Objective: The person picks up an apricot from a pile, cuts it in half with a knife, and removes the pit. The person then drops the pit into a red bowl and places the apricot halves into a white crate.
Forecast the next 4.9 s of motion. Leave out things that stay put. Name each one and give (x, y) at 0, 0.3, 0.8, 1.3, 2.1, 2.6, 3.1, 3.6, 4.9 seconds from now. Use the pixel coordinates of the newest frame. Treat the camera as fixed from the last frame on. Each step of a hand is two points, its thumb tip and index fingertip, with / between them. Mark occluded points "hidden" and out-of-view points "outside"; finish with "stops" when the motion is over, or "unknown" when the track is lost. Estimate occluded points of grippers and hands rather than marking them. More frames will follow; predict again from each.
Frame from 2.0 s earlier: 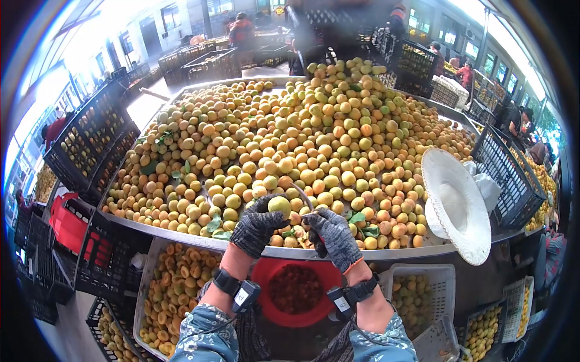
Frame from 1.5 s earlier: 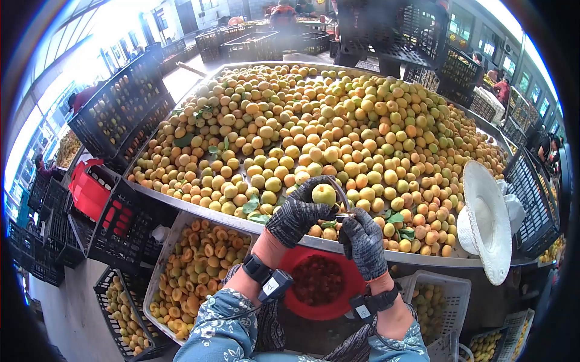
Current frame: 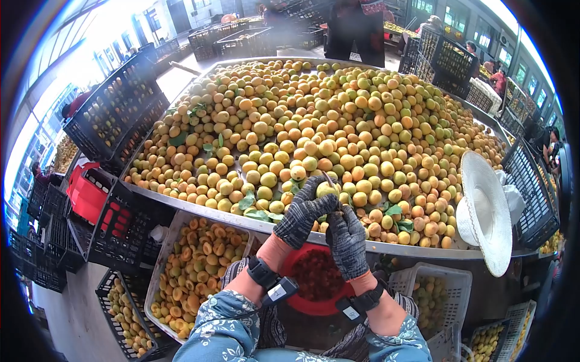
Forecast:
curved knife with red handle: (337, 196) (330, 195) (331, 203) (336, 203) (328, 208) (321, 205) (353, 190) (398, 190) (415, 201)
yellow-green apricot: (326, 192) (326, 194) (321, 190) (326, 191) (321, 197) (317, 195) (336, 208) (330, 201) (356, 246)
left hand: (334, 197)/(335, 183) (320, 185)/(333, 187) (317, 181)/(326, 183) (329, 189)/(333, 185) (315, 177)/(326, 182) (312, 180)/(315, 181) (338, 208)/(337, 209) (332, 204)/(333, 185) (365, 261)/(374, 227)
right hand: (333, 214)/(328, 213) (328, 212)/(326, 205) (328, 215)/(325, 211) (333, 215)/(331, 209) (325, 221)/(333, 206) (318, 225)/(314, 212) (341, 215)/(343, 198) (370, 211)/(366, 197) (381, 212)/(383, 203)

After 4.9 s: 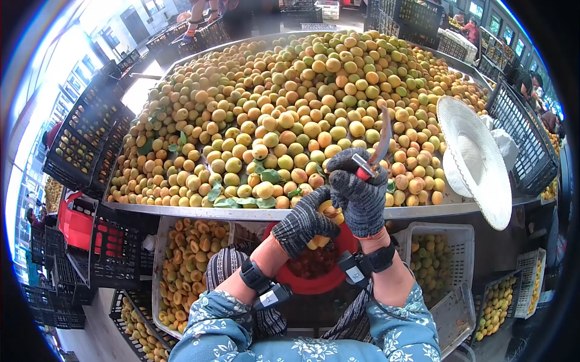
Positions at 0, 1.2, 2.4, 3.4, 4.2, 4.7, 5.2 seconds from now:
curved knife with red handle: (375, 156) (309, 178) (322, 216) (311, 163) (292, 168) (295, 163) (295, 176)
yellow-green apricot: (326, 217) (303, 184) (189, 243) hidden hidden hidden hidden
left hand: (338, 232)/(343, 193) (299, 168)/(306, 171) (201, 239)/(198, 228) (293, 170)/(290, 147) (279, 166)/(288, 153) (288, 165)/(295, 161) (289, 171)/(287, 166)
right hand: (335, 175)/(338, 164) (297, 187)/(305, 175) (317, 238)/(307, 231) (316, 178)/(318, 181) (297, 183)/(294, 185) (295, 189)/(294, 175) (292, 198)/(292, 183)

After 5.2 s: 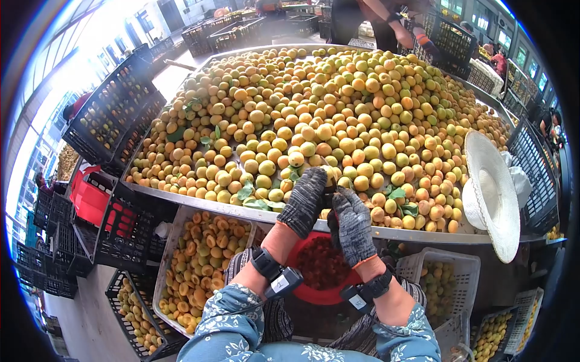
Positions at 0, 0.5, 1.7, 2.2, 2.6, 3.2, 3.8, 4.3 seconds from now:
curved knife with red handle: (333, 188) (337, 188) (328, 190) (325, 196) (367, 173) (370, 174) (378, 177) (365, 178)
yellow apricot: (326, 176) (330, 180) (323, 181) (319, 179) (316, 182) (346, 198) (343, 204) (338, 207)
left hand: (328, 183)/(328, 178) (335, 186)/(334, 176) (315, 164)/(325, 171) (315, 171)/(324, 177) (309, 169)/(319, 178) (341, 190)/(355, 186) (333, 197)/(344, 193) (334, 181)/(351, 192)
right hand: (329, 209)/(329, 195) (332, 209)/(334, 192) (330, 203)/(332, 192) (323, 215)/(323, 202) (349, 189)/(352, 186) (346, 202)/(342, 190) (357, 207)/(347, 193) (347, 205)/(345, 187)

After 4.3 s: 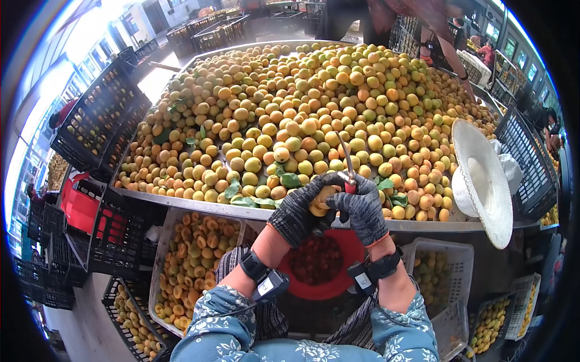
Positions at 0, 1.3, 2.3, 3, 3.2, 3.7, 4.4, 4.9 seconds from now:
curved knife with red handle: (350, 169) (415, 164) (380, 159) (371, 160) (359, 168) (423, 158) (406, 159) (376, 158)
yellow apricot: (324, 199) (350, 217) (339, 218) (332, 201) (319, 210) (211, 230) hidden hidden
pale orange apricot: (281, 155) (281, 155) (281, 155) (281, 155) (281, 155) (281, 155) (281, 154) (305, 152)
apricot pit: hidden hidden hidden (346, 204) (337, 241) hidden hidden hidden
left hand: (319, 173)/(337, 184) (358, 232)/(361, 209) (350, 231)/(347, 219) (343, 215)/(343, 197) (327, 226)/(329, 207) (222, 241)/(220, 227) (285, 158)/(276, 142) (308, 151)/(307, 142)
right hand: (333, 197)/(331, 179) (380, 174)/(372, 174) (359, 165)/(352, 173) (350, 173)/(354, 174) (344, 187)/(341, 189) (402, 160)/(401, 163) (384, 168)/(386, 172) (362, 172)/(363, 172)

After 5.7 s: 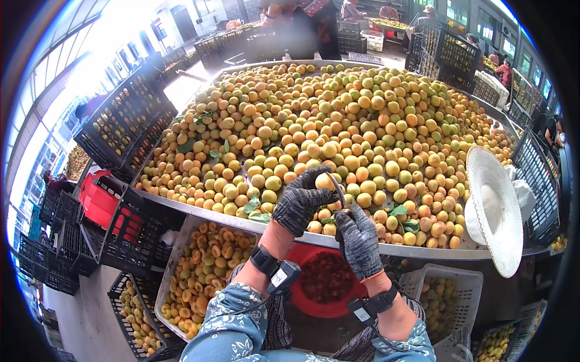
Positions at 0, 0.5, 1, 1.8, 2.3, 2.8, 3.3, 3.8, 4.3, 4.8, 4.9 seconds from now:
pale orange apricot: (325, 183) (333, 190) (336, 194) (341, 198) (332, 193) (339, 195) (337, 194) (342, 196) stops
left hand: (334, 196)/(331, 170) (338, 192)/(339, 181) (341, 190)/(342, 192) (341, 191)/(347, 191) (328, 186)/(331, 184) (340, 189)/(347, 187) (336, 186)/(339, 184) (340, 192)/(345, 190) (341, 189)/(346, 189) (333, 183)/(340, 187) (337, 189)/(345, 188)
right hand: (339, 214)/(337, 211) (339, 211)/(339, 210) (343, 214)/(337, 212) (344, 215)/(343, 210) (335, 229)/(332, 214) (343, 220)/(338, 211) (342, 219)/(339, 212) (341, 228)/(338, 212) (337, 227)/(336, 214) (338, 224)/(337, 212) (344, 228)/(337, 215)

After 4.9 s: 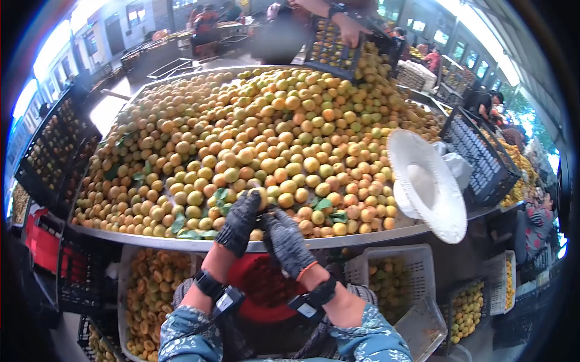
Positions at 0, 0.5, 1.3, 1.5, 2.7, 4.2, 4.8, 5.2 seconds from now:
curved knife with red handle: (266, 205) (264, 204) (253, 211) (282, 190) (285, 192) (274, 205) stops
pale orange apricot: (259, 198) (259, 202) (245, 202) (252, 205) (259, 226) hidden hidden hidden
left hand: (254, 193)/(263, 191) (250, 192)/(264, 192) (235, 188)/(244, 189) (245, 191)/(256, 195) (256, 198)/(272, 211) (178, 209)/(174, 202) (203, 202)/(192, 193) (204, 196)/(189, 191)
right hand: (268, 230)/(258, 219) (264, 222)/(268, 210) (253, 225)/(252, 226) (268, 213)/(272, 201) (270, 211)/(272, 201) (268, 226)/(266, 223) stops

